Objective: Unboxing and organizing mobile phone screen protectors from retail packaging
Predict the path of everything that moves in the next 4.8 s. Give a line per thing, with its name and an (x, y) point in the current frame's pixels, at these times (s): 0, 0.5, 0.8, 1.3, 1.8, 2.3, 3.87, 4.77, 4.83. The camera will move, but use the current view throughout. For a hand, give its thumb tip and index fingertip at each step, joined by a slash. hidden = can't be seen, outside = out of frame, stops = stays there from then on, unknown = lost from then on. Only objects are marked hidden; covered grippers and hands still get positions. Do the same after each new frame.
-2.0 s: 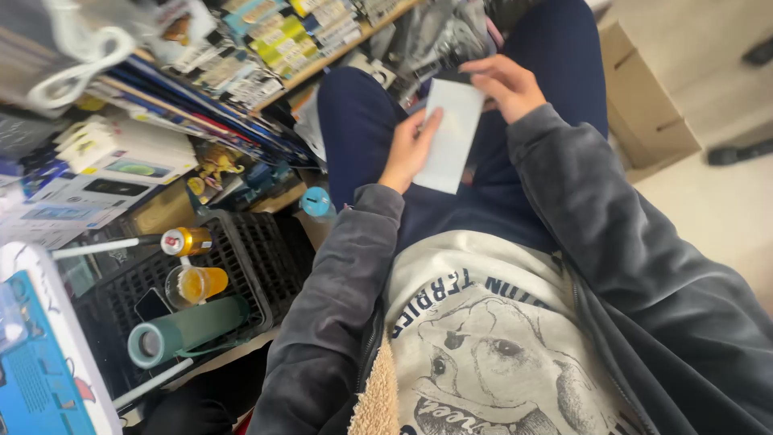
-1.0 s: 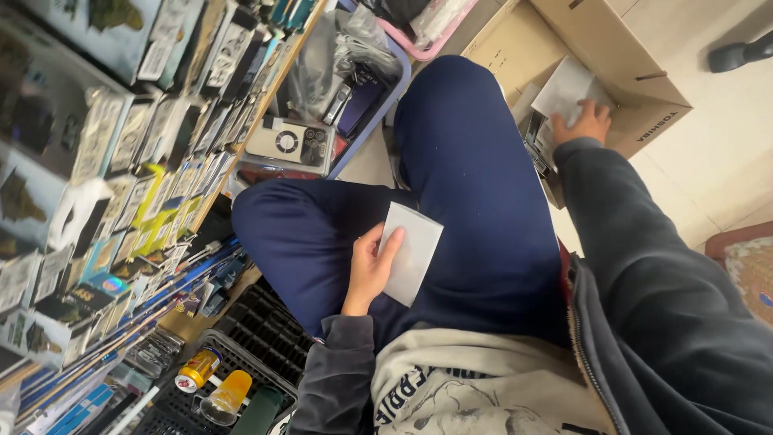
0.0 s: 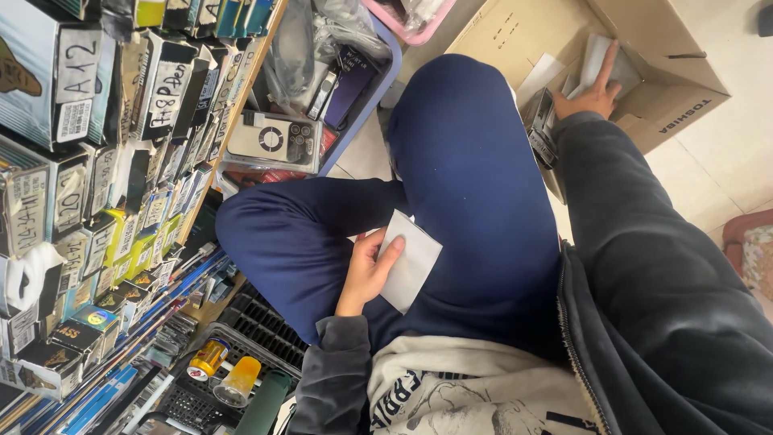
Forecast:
stack of white-sleeved screen protectors: (408, 261) (409, 262) (408, 262) (405, 264) (406, 265) (408, 262) (299, 286) (365, 314) (351, 332)
bunch of white protector sleeves: (600, 68) (600, 74) (597, 72) (573, 83) (578, 83) (570, 85) (482, 244) hidden hidden
left hand: (401, 240)/(396, 258) (402, 241)/(390, 261) (400, 243)/(388, 262) (399, 244)/(394, 262) (402, 243)/(395, 262) (403, 243)/(391, 262) (280, 288)/(306, 234) (355, 369)/(331, 277) (349, 365)/(340, 273)
right hand: (554, 90)/(619, 44) (550, 105)/(610, 76) (564, 107)/(608, 80) (546, 99)/(590, 95) (554, 103)/(592, 94) (584, 98)/(605, 79) (505, 281)/(480, 228) (385, 245)/(373, 235) (365, 264)/(352, 231)

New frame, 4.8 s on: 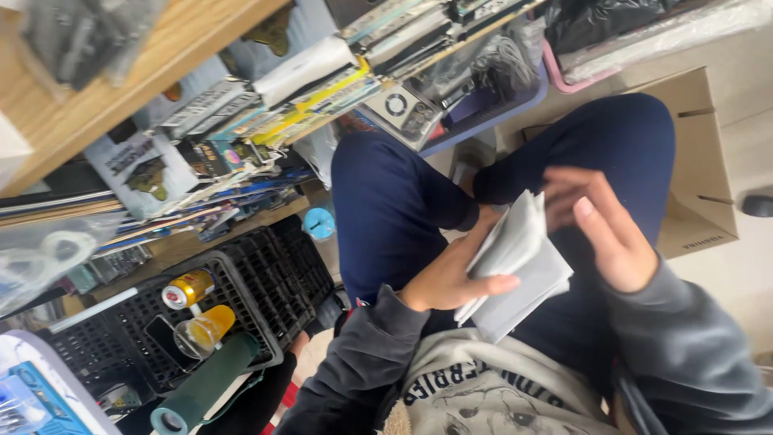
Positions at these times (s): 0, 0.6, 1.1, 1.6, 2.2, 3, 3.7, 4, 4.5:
stack of white-sleeved screen protectors: (516, 266) (498, 258) (516, 293) (529, 272) (544, 253) (530, 250) (527, 258) (522, 257) (542, 241)
anti-static tempered glass retail box: hidden hidden hidden (606, 145) (600, 149) (599, 144) (584, 137) (578, 135) (577, 153)
left hand: (516, 289)/(514, 215) (505, 276)/(531, 262) (524, 275)/(549, 255) (534, 238)/(538, 224) (545, 222)/(539, 216) (533, 222)/(528, 214) (536, 246)/(541, 211) (531, 245)/(535, 212) (550, 218)/(544, 203)
right hand: (578, 204)/(545, 184) (555, 195)/(505, 188) (614, 199)/(581, 192) (600, 185)/(603, 191) (573, 170)/(601, 177) (555, 160)/(622, 133) (586, 179)/(603, 157) (576, 159)/(586, 144) (586, 170)/(607, 164)

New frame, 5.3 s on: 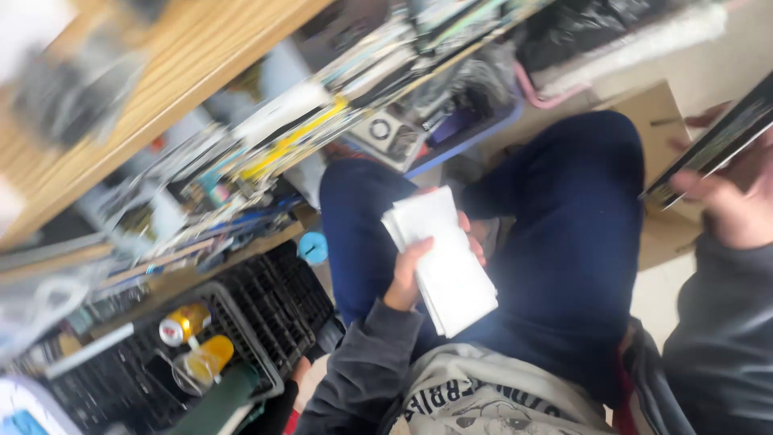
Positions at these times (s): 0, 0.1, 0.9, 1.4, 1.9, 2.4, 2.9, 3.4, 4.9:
stack of white-sleeved screen protectors: (440, 260) (393, 251) (297, 242) (308, 237) (310, 233) (307, 234) (316, 222) hidden hidden
anti-static tempered glass retail box: (715, 139) (602, 139) (444, 223) (436, 237) (445, 239) (436, 241) (429, 243) (420, 220) (442, 250)
left hand: (433, 243)/(437, 196) (378, 238)/(375, 189) (259, 236)/(284, 195) (297, 226)/(272, 193) (305, 219)/(277, 191) (297, 219)/(266, 200) (322, 213)/(291, 189) (368, 230)/(364, 194) (407, 223)/(416, 199)
right hand: (660, 186)/(716, 112) (550, 205)/(600, 109) (461, 271)/(425, 198) (462, 280)/(420, 211) (463, 283)/(425, 212) (455, 284)/(419, 216) (447, 285)/(417, 215) (438, 270)/(421, 190) (442, 210)/(431, 206)

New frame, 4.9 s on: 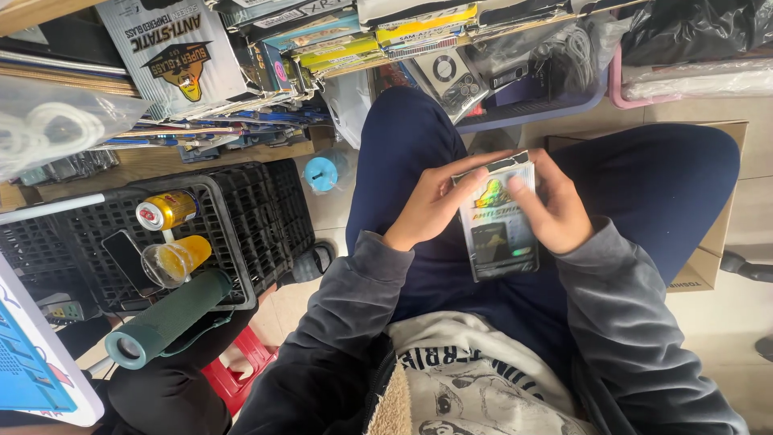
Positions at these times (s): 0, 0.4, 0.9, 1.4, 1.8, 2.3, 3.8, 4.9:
anti-static tempered glass retail box: (498, 217) (481, 249) stops
left hand: (489, 178)/(507, 154) (484, 210)/(506, 195) (477, 205)/(502, 197) (476, 199)/(505, 195) (481, 206)/(505, 197) (479, 219)/(506, 195) (471, 205)/(496, 192) (475, 210)/(502, 201)
right hand: (519, 175)/(504, 168) (512, 210)/(496, 191) (520, 209)/(511, 190) (503, 224)/(513, 198) (501, 221)/(505, 202) (518, 207)/(512, 201) (504, 217)/(511, 196) (504, 225)/(503, 205)

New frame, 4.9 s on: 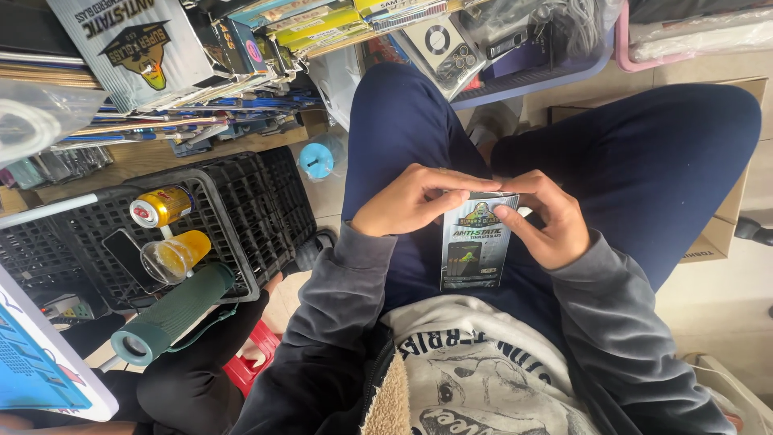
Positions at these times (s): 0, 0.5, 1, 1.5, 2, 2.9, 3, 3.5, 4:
anti-static tempered glass retail box: (476, 240) (478, 240) (476, 240) (473, 246) (478, 238) (556, 180) (682, 177) (706, 202) (627, 204)
left hand: (469, 196)/(497, 185) (477, 211)/(494, 181) (472, 214)/(462, 201) (470, 213)/(455, 199) (480, 222)/(476, 206) (465, 204)/(454, 155) (469, 185)/(465, 141) (481, 151)/(474, 136) (495, 138)/(488, 124)
right hand: (502, 210)/(500, 189) (499, 205)/(500, 182) (496, 204)/(499, 191) (494, 203)/(497, 193) (544, 182)/(526, 164) (608, 197)/(623, 173) (734, 194)/outside (712, 208)/(735, 207) (630, 203)/(645, 195)

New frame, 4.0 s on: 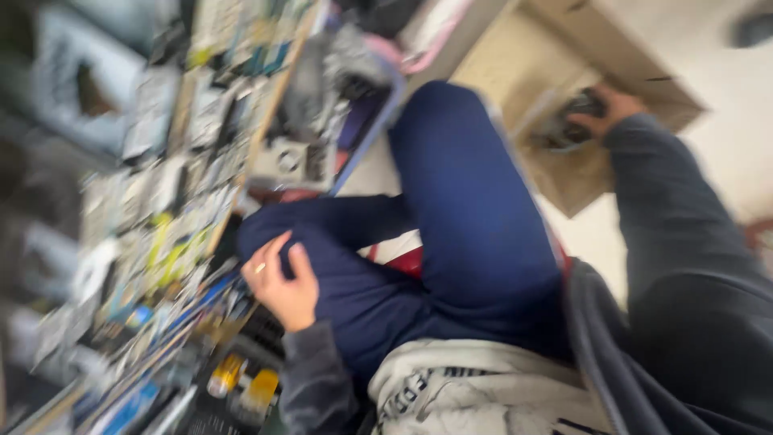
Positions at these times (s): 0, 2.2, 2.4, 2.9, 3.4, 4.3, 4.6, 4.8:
anti-static tempered glass retail box: (43, 389) (43, 389) (43, 389) (79, 369) (294, 292) (290, 267) (284, 227) (293, 226)
left hand: (292, 247)/(287, 236) (167, 342)/(209, 301) (84, 419)/(143, 352) (113, 390)/(158, 355) (332, 342)/(312, 333) (263, 326)/(294, 328) (262, 291)/(266, 281) (270, 277)/(266, 265)
right hand: (570, 119)/(586, 95) (376, 193)/(385, 196) (340, 271)/(334, 266) (347, 256)/(339, 249) (349, 262)/(341, 255) (350, 213)/(333, 182) (345, 206)/(343, 157) (340, 212)/(337, 158)

